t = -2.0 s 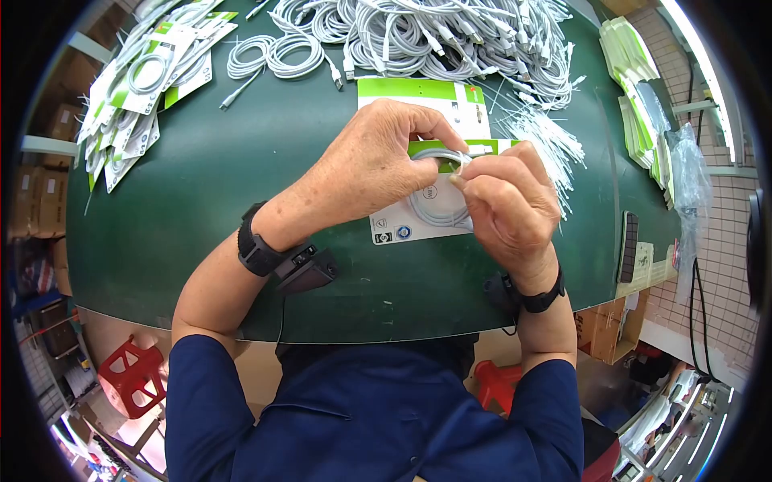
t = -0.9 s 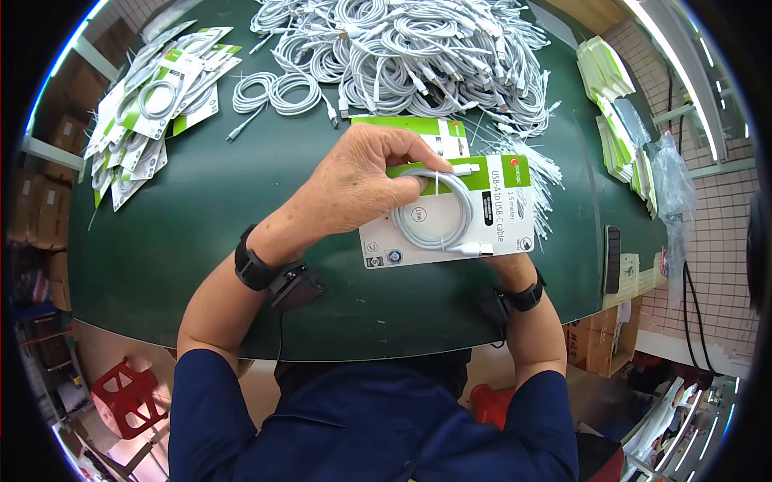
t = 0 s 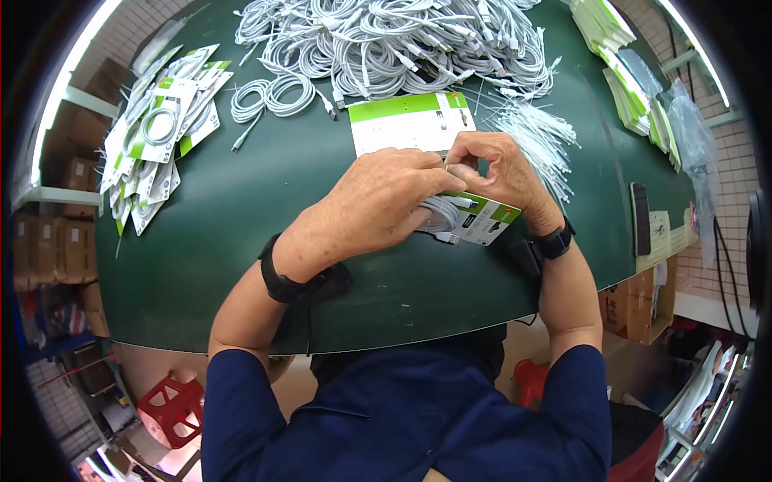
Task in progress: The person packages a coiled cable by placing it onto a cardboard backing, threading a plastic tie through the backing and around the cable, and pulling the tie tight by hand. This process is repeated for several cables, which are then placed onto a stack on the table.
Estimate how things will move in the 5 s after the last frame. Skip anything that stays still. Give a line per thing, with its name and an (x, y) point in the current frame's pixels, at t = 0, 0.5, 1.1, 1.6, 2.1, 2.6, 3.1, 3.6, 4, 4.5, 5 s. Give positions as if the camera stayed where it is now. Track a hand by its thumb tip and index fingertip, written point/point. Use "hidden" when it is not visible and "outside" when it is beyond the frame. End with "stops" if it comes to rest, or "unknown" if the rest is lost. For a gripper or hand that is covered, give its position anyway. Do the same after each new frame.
green and white cardboard backing card: (458, 214) (459, 215) (457, 177) (448, 172) (449, 174) (439, 153) (433, 161) (436, 172) (440, 152) (440, 146) (446, 155)
coiled white USB cable: (437, 216) (443, 217) (441, 179) (434, 175) (435, 174) (424, 159) (426, 170) (433, 175) (440, 152) (442, 141) (448, 151)
left hand: (426, 211)/(457, 187) (437, 209)/(461, 189) (419, 174)/(434, 153) (413, 167)/(425, 149) (411, 165)/(429, 143) (401, 147)/(407, 115) (412, 157)/(419, 132) (423, 163)/(425, 137) (429, 139)/(419, 86) (436, 129)/(439, 103) (444, 135)/(443, 117)
right hand: (457, 168)/(457, 166) (460, 178)/(459, 174) (450, 188)/(447, 149) (452, 167)/(452, 149) (456, 163)/(455, 147) (466, 151)/(474, 127) (444, 162)/(447, 146) (441, 173)/(430, 135) (457, 152)/(467, 105) (464, 146)/(462, 111) (466, 137)/(471, 110)

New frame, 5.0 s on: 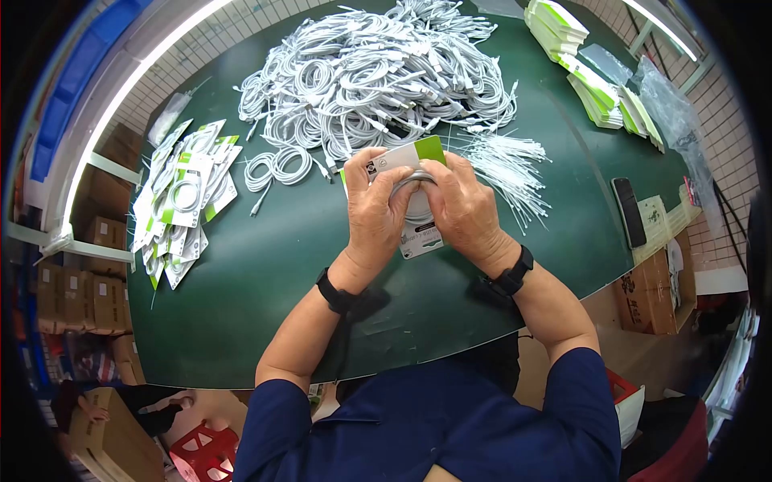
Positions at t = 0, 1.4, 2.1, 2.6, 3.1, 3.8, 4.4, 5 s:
green and white cardboard backing card: (415, 200) (411, 194) (393, 160) (411, 182) (392, 165) stops
coiled white USB cable: (416, 196) (412, 195) (402, 169) hidden hidden hidden hidden hidden
white plastic zip tie: hidden hidden hidden (482, 151) (478, 165) (515, 142) (504, 136) (474, 194)
left hand: (413, 184)/(407, 170) (398, 180)/(395, 165) (388, 174)/(378, 155) (402, 191)/(409, 169) (404, 191)/(389, 177) (396, 183)/(380, 177) (398, 187)/(384, 180) (400, 192)/(385, 183)
right hand: (429, 182)/(426, 160) (437, 174)/(440, 162) (490, 167)/(494, 167) (480, 152)/(480, 147) (468, 159)/(470, 149) (505, 136)/(507, 129) (495, 135)/(496, 128) (457, 194)/(460, 182)

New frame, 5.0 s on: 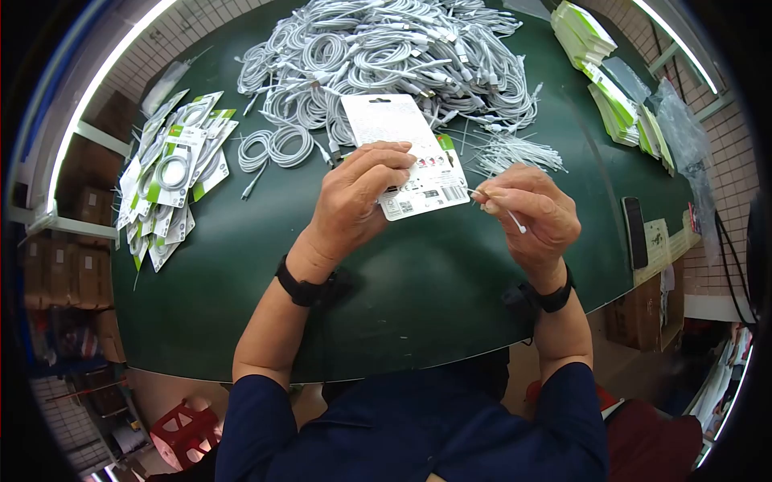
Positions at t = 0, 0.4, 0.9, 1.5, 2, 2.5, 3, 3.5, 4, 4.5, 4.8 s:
green and white cardboard backing card: (405, 157) (405, 157) (406, 160) (410, 167) (465, 244) (418, 203) (431, 219) (440, 215) (438, 208) stops
coiled white USB cable: hidden hidden hidden hidden hidden (425, 208) (433, 216) (440, 216) stops
white plastic zip tie: (502, 207) (491, 224) (478, 223) (458, 211) (493, 237) (512, 191) (441, 213) (456, 216) (459, 230) (459, 231) (453, 237)
left hand: (414, 191)/(400, 180) (412, 193)/(404, 180) (417, 198)/(405, 183) (420, 206)/(417, 195) (451, 250)/(455, 244) (398, 171)/(404, 163) (409, 175)/(420, 162) (439, 192)/(432, 171) (431, 187)/(424, 164) stops
right hand: (481, 204)/(490, 194) (471, 218)/(478, 212) (462, 218)/(466, 209) (455, 210)/(449, 202) (476, 251)/(471, 238) (496, 194)/(511, 175) (450, 211)/(441, 204) (454, 206)/(455, 203) (450, 215)/(458, 222) (444, 223)/(460, 230) (440, 228)/(454, 234)

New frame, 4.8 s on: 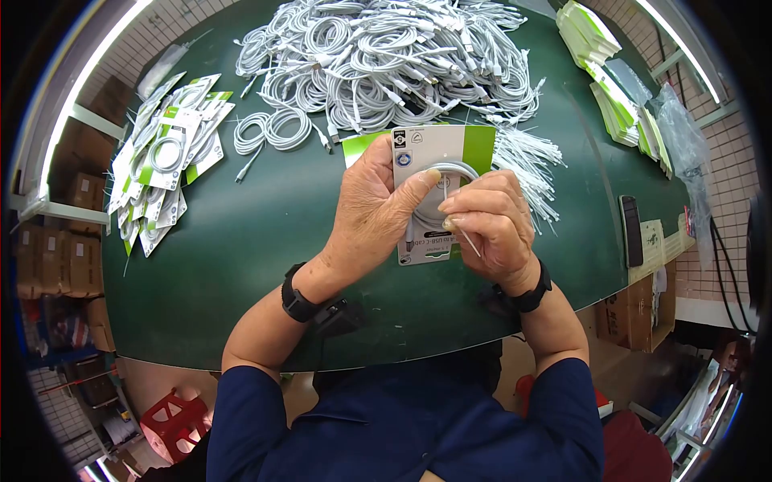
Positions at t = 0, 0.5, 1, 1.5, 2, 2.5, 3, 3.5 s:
green and white cardboard backing card: (440, 194) (439, 194) (439, 194) (442, 205) stops
coiled white USB cable: (443, 196) (441, 195) (442, 195) (444, 206) stops
white plastic zip tie: (456, 223) (460, 216) (461, 214) (477, 185) (463, 177) (457, 184) stops
left hand: (435, 176)/(428, 144) (433, 171)/(429, 148) (435, 174)/(429, 142) (444, 184)/(441, 161) stops
right hand: (443, 214)/(458, 220) (444, 212)/(464, 215) (443, 215)/(465, 214) (462, 186)/(479, 187) (468, 184)/(463, 169) (464, 203)/(463, 193) (463, 200)/(462, 193) (461, 197)/(461, 191)

